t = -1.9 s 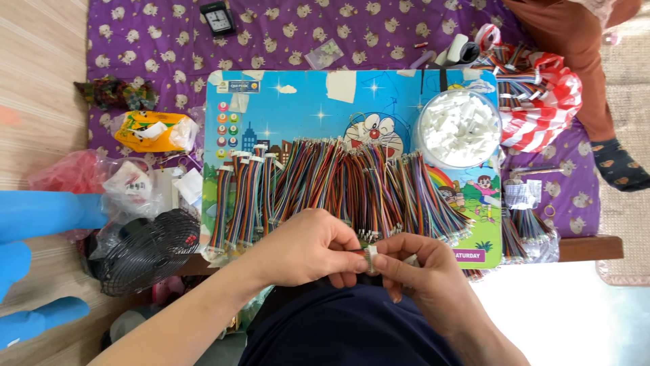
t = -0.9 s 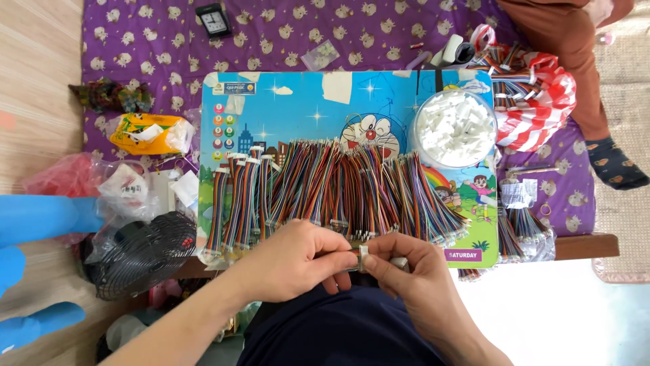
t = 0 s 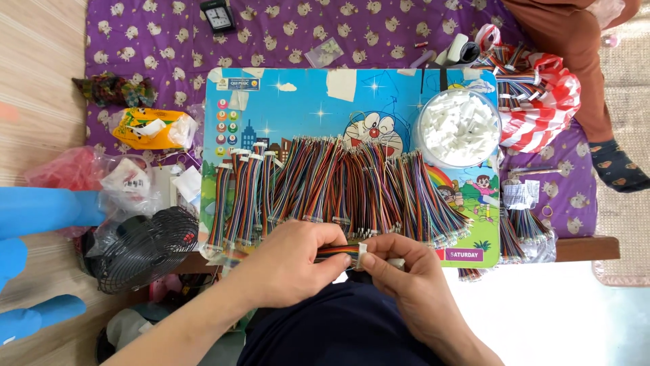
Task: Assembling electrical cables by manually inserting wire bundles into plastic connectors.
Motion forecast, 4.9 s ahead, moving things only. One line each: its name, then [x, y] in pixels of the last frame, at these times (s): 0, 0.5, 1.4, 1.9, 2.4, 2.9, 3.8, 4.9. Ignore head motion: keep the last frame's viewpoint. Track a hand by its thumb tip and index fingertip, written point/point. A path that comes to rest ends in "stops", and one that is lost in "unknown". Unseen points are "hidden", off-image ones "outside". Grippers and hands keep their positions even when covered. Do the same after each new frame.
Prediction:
multicolored wire bundle: [333, 252] [325, 246] [277, 192] [223, 191] [223, 200] stops
white plastic connector: [362, 254] [366, 245] [290, 187] [229, 157] stops
multicolored wire bundle: hidden hidden hidden [413, 208] [413, 208] [406, 187] [357, 209] [360, 265]
left hand: [348, 258]/[336, 267] [357, 257]/[346, 238] [284, 202]/[286, 206] [237, 179]/[234, 171] [330, 199]/[329, 199] [406, 249]/[415, 236] [353, 181]/[368, 191] [406, 228]/[407, 242]
right hand: [361, 256]/[360, 256] [366, 246]/[363, 246] [391, 231]/[387, 233] [404, 250]/[425, 264] [429, 235]/[446, 238] [429, 247]/[427, 247] [383, 263]/[392, 278] [413, 203]/[392, 212]

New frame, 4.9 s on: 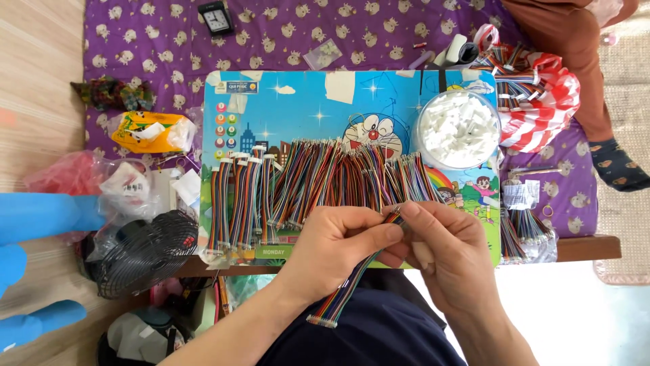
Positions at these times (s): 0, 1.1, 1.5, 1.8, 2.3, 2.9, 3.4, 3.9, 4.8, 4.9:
multicolored wire bundle: [355, 269] [321, 276] [322, 278] [310, 277] [310, 273] [309, 272] [310, 276] [359, 268] [354, 253] [350, 252]
white plastic connector: hidden [409, 262] [374, 244] [376, 250] [379, 250] [379, 260] [377, 266] [376, 265] [366, 255] [364, 250]
left hand: [401, 232]/[403, 246] [373, 259]/[374, 268] [377, 265]/[380, 273] [364, 272]/[358, 283] [365, 266]/[354, 278] [363, 268]/[352, 281] [361, 275]/[348, 285] [364, 276]/[351, 286] [354, 261]/[342, 280] [357, 261]/[345, 284]
right hand: [409, 206]/[388, 215] [389, 235]/[372, 230] [385, 256]/[366, 235] [384, 259]/[372, 245] [386, 261]/[375, 245] [387, 265]/[374, 249] [385, 268]/[375, 259] [384, 268]/[373, 261] [365, 260]/[360, 254] [364, 256]/[363, 250]

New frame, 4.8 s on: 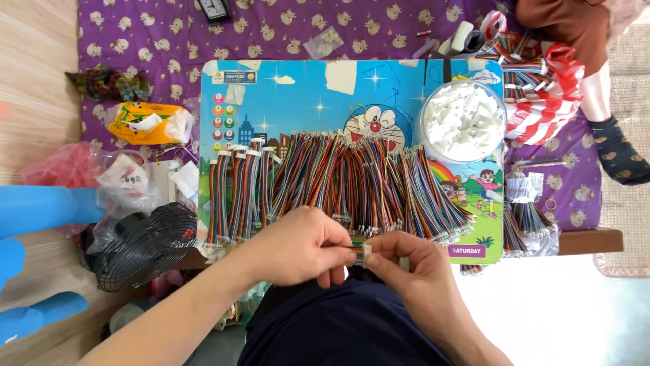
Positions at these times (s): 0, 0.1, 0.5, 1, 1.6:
multicolored wire bundle: [354, 251] [350, 250] [345, 252] [334, 239] [226, 202]
white plastic connector: [367, 253] [364, 248] [358, 253] [360, 237] [223, 155]
white plastic connector: [404, 264] [400, 259] [394, 263] [395, 249] hidden
left hand: [354, 260]/[342, 279] [357, 260]/[345, 283] [349, 254]/[330, 276] [348, 246]/[335, 253] [225, 165]/[232, 168]
right hand: [366, 258]/[360, 252] [364, 254]/[363, 248] [353, 257]/[352, 255] [360, 241]/[359, 238] [422, 223]/[423, 233]

